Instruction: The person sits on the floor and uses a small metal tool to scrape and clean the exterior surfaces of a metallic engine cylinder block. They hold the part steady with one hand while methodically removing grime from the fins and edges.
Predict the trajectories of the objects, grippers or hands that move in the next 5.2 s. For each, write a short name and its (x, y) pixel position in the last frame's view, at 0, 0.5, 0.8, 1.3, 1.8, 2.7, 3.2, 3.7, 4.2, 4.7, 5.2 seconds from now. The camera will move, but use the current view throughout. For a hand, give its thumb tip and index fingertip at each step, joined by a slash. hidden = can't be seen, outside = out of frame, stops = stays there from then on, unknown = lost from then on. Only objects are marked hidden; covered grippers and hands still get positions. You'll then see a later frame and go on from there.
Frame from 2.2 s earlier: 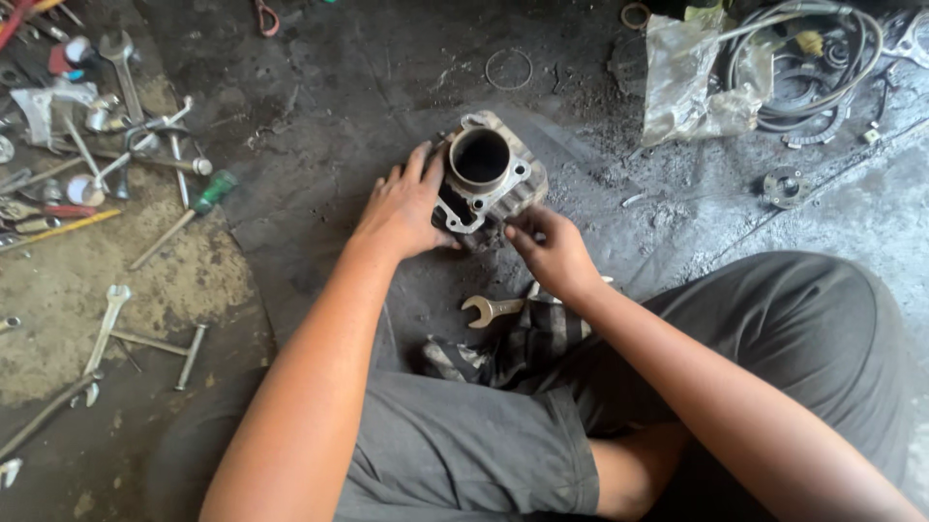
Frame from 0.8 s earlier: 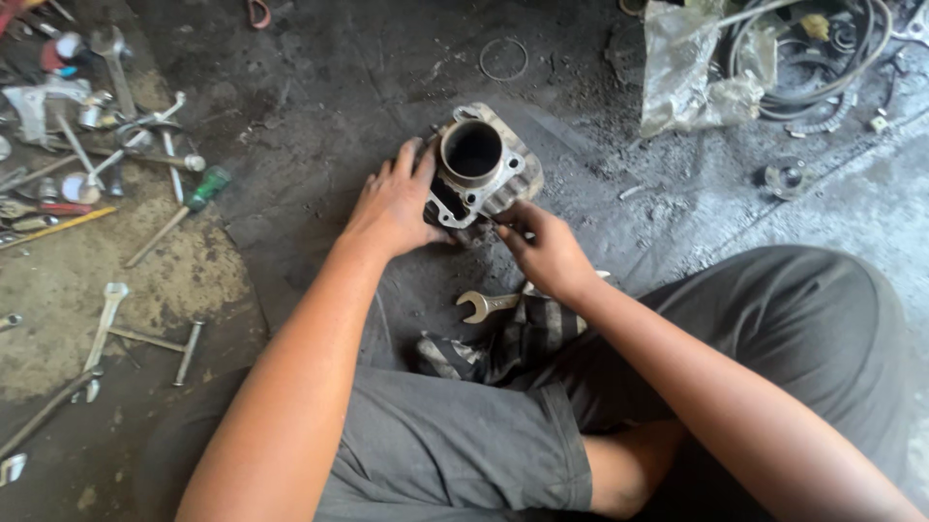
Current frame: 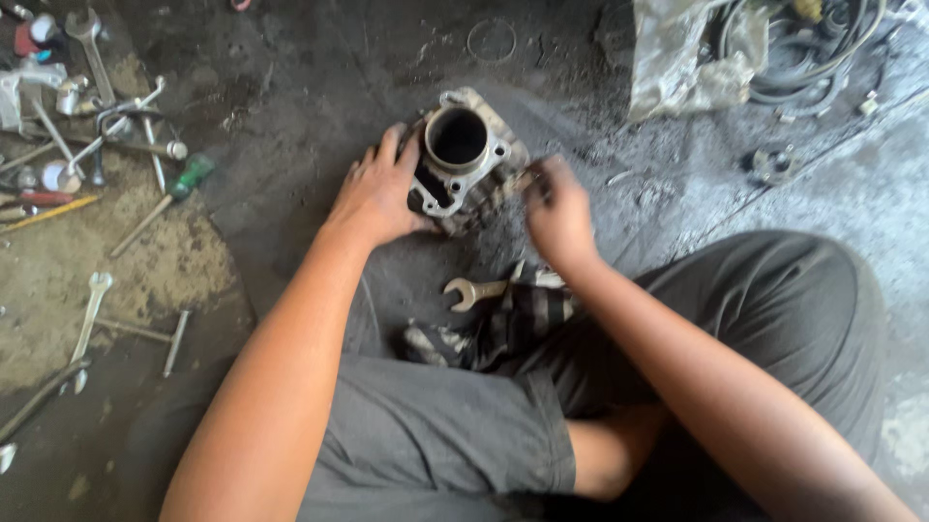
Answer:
metal engine cylinder block: (466, 161) (462, 174) (461, 168) (460, 168) (460, 171) (475, 164) (475, 176) (487, 172) stops
small metal scraper: (523, 184) (480, 225) (478, 219) (483, 217) (514, 192) (555, 169) (563, 183) (557, 194) (527, 212) (522, 230) (574, 176)
left hand: (436, 240)/(411, 140) (439, 234)/(413, 131) (436, 234)/(410, 129) (436, 237)/(409, 132) (434, 241)/(410, 136) (442, 234)/(420, 133) (476, 240)/(424, 154) (479, 197)/(437, 146) (473, 193)/(434, 143) (474, 185)/(421, 128) (476, 193)/(420, 132)
right hand: (521, 215)/(515, 184) (492, 224)/(495, 198) (488, 223)/(488, 206) (485, 222)/(487, 202) (507, 201)/(506, 187) (550, 174)/(552, 153) (558, 192)/(564, 172) (554, 200)/(558, 179) (540, 232)/(517, 202) (546, 251)/(525, 232) (573, 182)/(565, 164)

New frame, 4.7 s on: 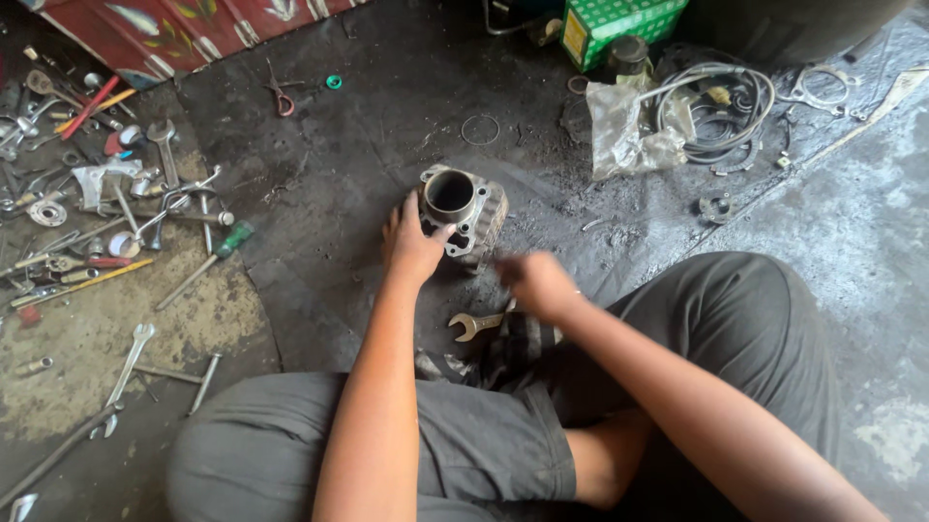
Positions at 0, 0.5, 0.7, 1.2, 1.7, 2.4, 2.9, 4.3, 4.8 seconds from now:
small metal scraper: (493, 262) (530, 218) (520, 221) (480, 291) (498, 269) (562, 213) (560, 203) (498, 246) (512, 222)
left hand: (454, 227)/(414, 186) (455, 232)/(414, 189) (454, 234)/(409, 190) (456, 231)/(428, 167) (459, 231)/(429, 167) (472, 220)/(455, 171) (451, 196)/(410, 185) (459, 200)/(412, 197) (459, 201)/(411, 198)
right hand: (513, 279)/(496, 264) (528, 222)/(523, 211) (523, 228)/(519, 217) (493, 284)/(481, 274) (508, 281)/(489, 269) (557, 216)/(557, 200) (555, 207)/(554, 192) (507, 236)/(504, 244) (513, 239)/(514, 240)

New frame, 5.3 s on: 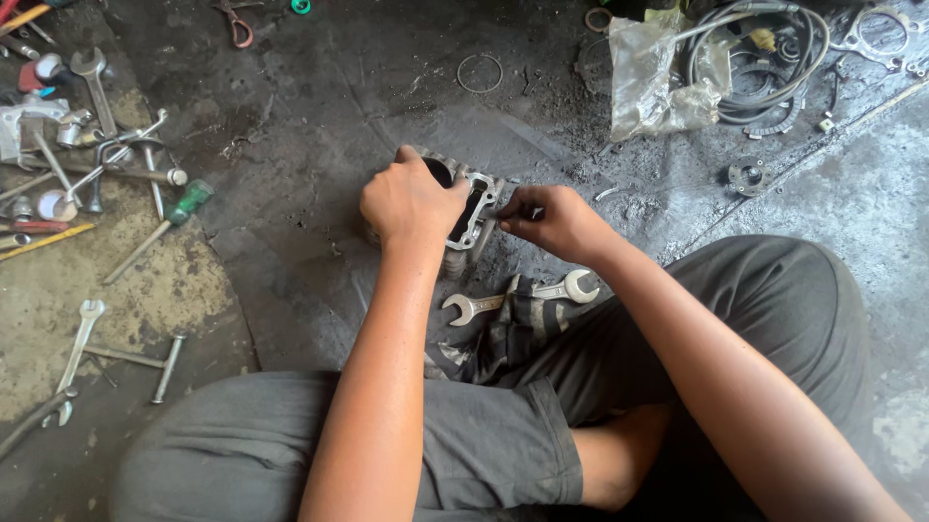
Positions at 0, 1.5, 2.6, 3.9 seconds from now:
small metal scraper: (498, 215) (504, 223) (501, 187) (493, 216)
right hand: (507, 226)/(507, 219) (499, 223)/(508, 229) (502, 189)/(520, 190) (502, 218)/(510, 220)

